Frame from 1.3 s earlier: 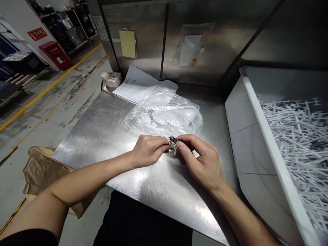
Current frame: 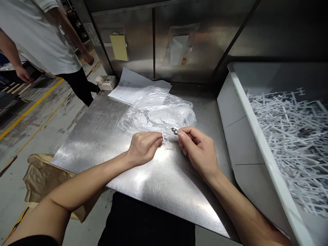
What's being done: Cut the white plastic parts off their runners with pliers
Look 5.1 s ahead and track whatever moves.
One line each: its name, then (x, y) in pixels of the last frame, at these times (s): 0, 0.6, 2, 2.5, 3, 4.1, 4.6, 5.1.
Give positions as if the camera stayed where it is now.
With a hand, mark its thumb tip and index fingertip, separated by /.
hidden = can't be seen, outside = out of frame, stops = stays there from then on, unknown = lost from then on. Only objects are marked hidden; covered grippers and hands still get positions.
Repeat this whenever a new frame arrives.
small metal cutting pliers: (175, 131) (170, 135) (168, 137) (167, 138) (169, 138) hidden hidden (171, 133)
white plastic runner with parts: (166, 139) (160, 133) (161, 136) (161, 136) (163, 136) (43, 174) hidden hidden
left hand: (162, 139)/(163, 143) (156, 131)/(158, 138) (158, 131)/(158, 139) (159, 133)/(159, 139) (159, 133)/(159, 139) (40, 179)/(48, 174) (21, 200)/(21, 200) unknown
right hand: (178, 131)/(176, 137) (174, 136)/(171, 137) (172, 138)/(170, 139) (171, 139)/(168, 140) (170, 135)/(172, 144) unknown

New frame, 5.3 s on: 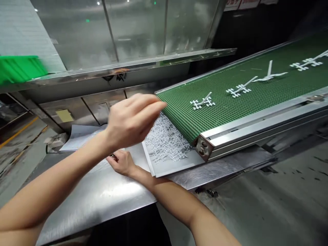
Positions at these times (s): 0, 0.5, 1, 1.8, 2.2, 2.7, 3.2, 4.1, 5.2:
small metal cutting pliers: (113, 156) (112, 156) (110, 154) (116, 150) (113, 153) (112, 154) (111, 154) (114, 155) (110, 157)
white plastic runner with parts: (202, 103) (142, 122) (101, 136) (109, 160) (110, 159) (111, 160) (111, 160) (113, 159) (114, 162)
left hand: (157, 116)/(167, 108) (205, 99)/(195, 105) (102, 137)/(106, 141) (110, 159)/(113, 159) (110, 159)/(111, 161) (111, 160)/(112, 163) (110, 161)/(112, 164) (113, 161)/(114, 163) (112, 161)/(113, 166)
right hand: (107, 157)/(109, 158) (108, 157)/(109, 158) (110, 154)/(111, 156) (117, 151)/(118, 151) (115, 153)/(114, 153) (113, 155)/(113, 154) (113, 155)/(112, 155) (115, 154)/(117, 157) (112, 157)/(112, 158)

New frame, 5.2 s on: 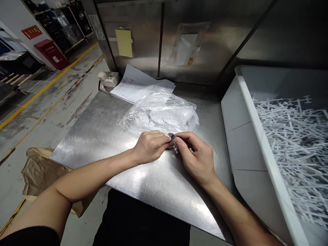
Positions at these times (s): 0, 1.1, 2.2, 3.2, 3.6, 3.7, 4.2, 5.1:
small metal cutting pliers: (172, 137) (176, 133) (177, 134) (177, 135) (175, 137) (174, 137) (173, 137) (181, 134)
white plastic runner with parts: (174, 145) (168, 131) (169, 132) (168, 132) (167, 133) (167, 134) (167, 134) (171, 135)
left hand: (172, 142)/(168, 146) (165, 130)/(167, 133) (166, 132)/(165, 138) (167, 131)/(164, 137) (166, 131)/(164, 137) (165, 131)/(164, 137) (165, 132)/(165, 136) (169, 135)/(168, 135)
right hand: (176, 139)/(174, 139) (180, 135)/(178, 136) (180, 137)/(178, 136) (179, 135)/(178, 137) (178, 138)/(176, 138) (178, 139)/(176, 138) (177, 139)/(175, 138) (185, 134)/(182, 137)

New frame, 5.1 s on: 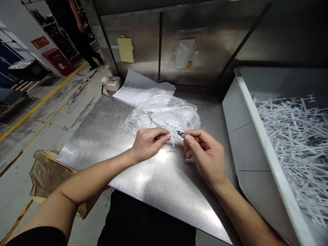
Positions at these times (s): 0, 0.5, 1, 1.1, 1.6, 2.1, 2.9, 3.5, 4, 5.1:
small metal cutting pliers: (181, 135) (178, 135) (178, 136) (178, 136) (177, 136) (176, 139) (174, 139) (177, 139) (180, 135) (178, 136)
white plastic runner with parts: (172, 137) (169, 133) (171, 134) (171, 134) (171, 136) (168, 135) (168, 135) (171, 137) (172, 138) (177, 145)
left hand: (170, 136)/(169, 136) (168, 132)/(164, 134) (168, 134)/(165, 135) (167, 134)/(165, 134) (168, 134)/(166, 136) (167, 132)/(166, 134) (167, 133)/(165, 135) (166, 136)/(165, 137) (170, 137)/(168, 144) (174, 145)/(173, 152)
right hand: (186, 135)/(183, 138) (183, 137)/(181, 137) (181, 138)/(179, 137) (181, 139)/(179, 137) (180, 137)/(178, 138) (180, 138)/(177, 139) (179, 141)/(176, 139) (179, 135)/(179, 143) (184, 136)/(181, 136) (182, 138)/(180, 137)

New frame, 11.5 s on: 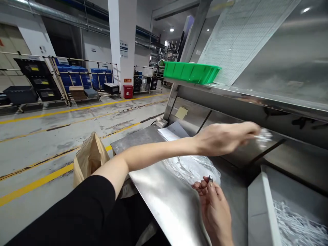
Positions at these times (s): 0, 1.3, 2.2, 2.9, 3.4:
small metal cutting pliers: (210, 180) (203, 181) (198, 181) stops
white plastic runner with parts: (263, 138) (192, 182) (190, 185) stops
left hand: (244, 139)/(246, 141) (189, 178)/(184, 182) (187, 181)/(184, 185) (188, 181)/(185, 186) (190, 184)/(188, 186)
right hand: (209, 181)/(205, 179) (202, 182)/(201, 180) (198, 183)/(197, 180) (198, 183)/(196, 180) (197, 182)/(194, 183)

